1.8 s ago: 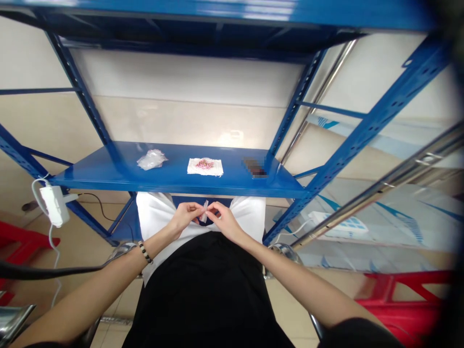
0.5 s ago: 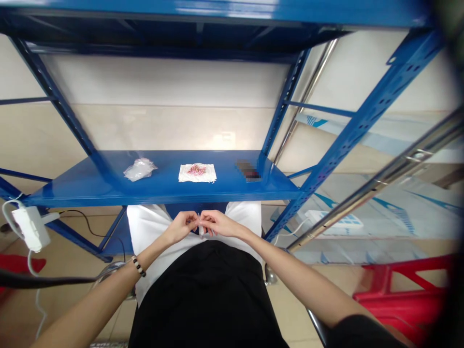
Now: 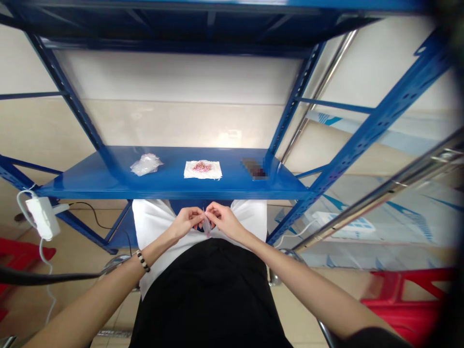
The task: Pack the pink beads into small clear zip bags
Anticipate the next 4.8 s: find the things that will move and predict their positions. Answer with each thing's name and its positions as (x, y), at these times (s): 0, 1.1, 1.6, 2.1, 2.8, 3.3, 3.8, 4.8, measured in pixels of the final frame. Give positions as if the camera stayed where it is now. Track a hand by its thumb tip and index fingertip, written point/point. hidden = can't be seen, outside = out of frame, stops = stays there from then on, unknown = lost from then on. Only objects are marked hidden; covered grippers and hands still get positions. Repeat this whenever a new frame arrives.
small clear zip bag: (206, 224) (205, 225) (204, 217) (203, 218) (200, 215) (205, 212) (228, 161) (213, 152)
left hand: (208, 214)/(207, 218) (203, 222)/(203, 223) (201, 221)/(198, 221) (205, 220)/(201, 213) (201, 212)/(204, 206) (200, 206)/(203, 202) (194, 200)/(198, 199) (209, 221)/(212, 214)
right hand: (206, 212)/(206, 214) (210, 222)/(209, 225) (212, 219)/(214, 223) (207, 224)/(209, 229) (209, 212)/(209, 210) (209, 211)/(208, 210) (234, 168)/(234, 167) (220, 150)/(218, 151)

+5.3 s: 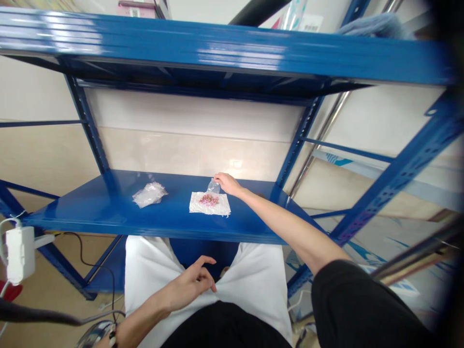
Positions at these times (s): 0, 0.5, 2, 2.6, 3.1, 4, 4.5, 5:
small clear zip bag: (214, 188) (213, 187) (166, 203) hidden hidden hidden hidden hidden
stack of clear zip bags: (149, 194) (149, 194) (149, 194) (151, 192) (163, 192) (164, 191) (163, 194) (170, 188)
left hand: (213, 282)/(216, 264) (212, 282)/(217, 267) (164, 197)/(167, 201) (151, 187)/(144, 185) (161, 192)/(157, 185) (162, 200)/(158, 179) (169, 201)/(152, 181) (159, 195)/(160, 195)
right hand: (217, 181)/(215, 184) (215, 180)/(214, 183) (170, 217)/(174, 217) (160, 205)/(165, 197) (163, 195)/(171, 188) (164, 199)/(172, 175) (170, 196)/(176, 183) (175, 190)/(180, 179)

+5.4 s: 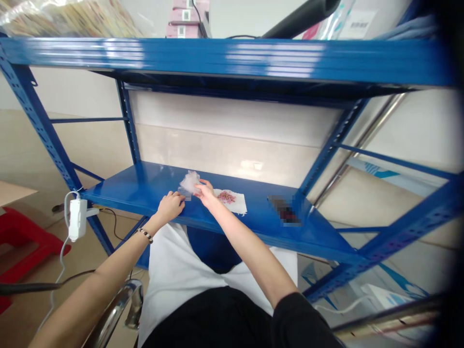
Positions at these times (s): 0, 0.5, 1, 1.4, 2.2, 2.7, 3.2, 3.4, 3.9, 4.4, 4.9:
small clear zip bag: hidden hidden hidden hidden (184, 173) (229, 249) (224, 254) (225, 250) hidden hidden hidden
left hand: (185, 202)/(187, 199) (189, 205)/(187, 202) (185, 194)/(182, 186) (183, 193)/(183, 188) (187, 176)/(186, 170) (229, 255)/(228, 257) (231, 266)/(228, 250) (230, 261)/(234, 240) (218, 252)/(222, 254) (221, 268)/(224, 264) (223, 278)/(226, 272)
right hand: (196, 185)/(200, 179) (192, 189)/(195, 182) (188, 190)/(195, 186) (220, 195)/(221, 188) (244, 205)/(242, 200) (231, 256)/(226, 247) (229, 259)/(226, 261) (229, 254)/(224, 256) (225, 258)/(214, 254) (220, 278)/(214, 276) (220, 287)/(221, 290)

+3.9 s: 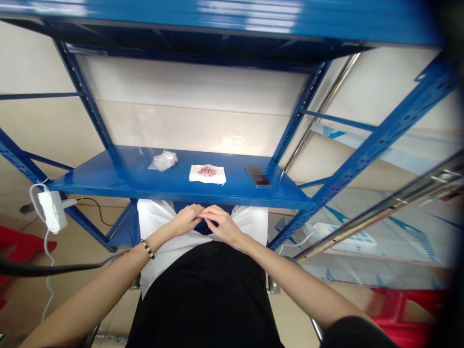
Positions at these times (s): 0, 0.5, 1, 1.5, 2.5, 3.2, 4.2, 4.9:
small clear zip bag: hidden hidden hidden hidden (181, 198) (188, 201) (193, 209) (196, 211)
left hand: (202, 216)/(206, 217) (205, 228)/(208, 224) (208, 235)/(210, 230) (207, 228)/(205, 227) (195, 195)/(188, 200) (201, 199)/(194, 203) (206, 204)/(199, 209) (210, 207)/(202, 212)
right hand: (207, 219)/(198, 217) (205, 235)/(200, 234) (205, 242)/(207, 244) (203, 240)/(203, 238) (212, 171)/(211, 173) (200, 179)/(200, 182) (214, 170)/(214, 171) (209, 172)/(209, 173)

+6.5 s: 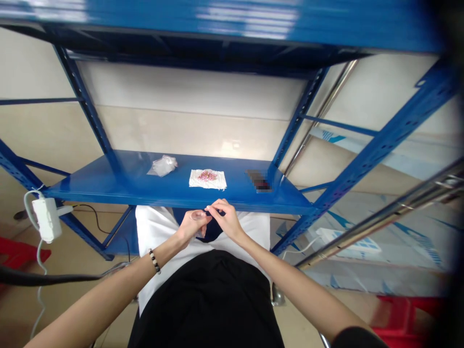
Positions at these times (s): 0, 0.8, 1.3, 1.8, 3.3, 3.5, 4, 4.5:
small clear zip bag: (199, 221) (188, 211) (188, 215) (198, 218) (190, 212) (190, 213) (193, 214) (195, 215)
left hand: (212, 216)/(204, 222) (199, 202)/(191, 208) (200, 206)/(192, 212) (211, 221)/(205, 224) (204, 206)/(196, 213) (205, 209)/(196, 217) (209, 211)/(200, 217) (209, 213)/(201, 217)
right hand: (211, 206)/(208, 210) (212, 176)/(212, 179) (211, 176)/(210, 179) (203, 205)/(202, 206) (213, 173)/(213, 174) (213, 176)/(214, 177) (216, 178)/(214, 179) (207, 187)/(206, 189)

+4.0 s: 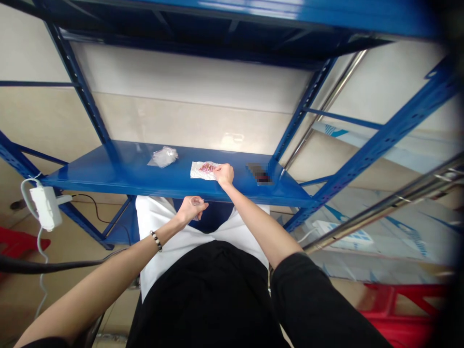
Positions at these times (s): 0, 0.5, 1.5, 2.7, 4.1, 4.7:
small clear zip bag: (196, 205) (197, 206) (204, 214) (197, 206) (199, 207) (207, 218)
left hand: (211, 203)/(202, 207) (212, 204)/(204, 208) (217, 209)/(210, 215) (209, 195)/(203, 200) (212, 202)/(206, 206) (219, 222)/(216, 222)
right hand: (217, 171)/(216, 172) (210, 179)/(209, 181) (212, 203)/(211, 208) (215, 164)/(215, 167) (215, 164)/(213, 167) (207, 213)/(208, 216)

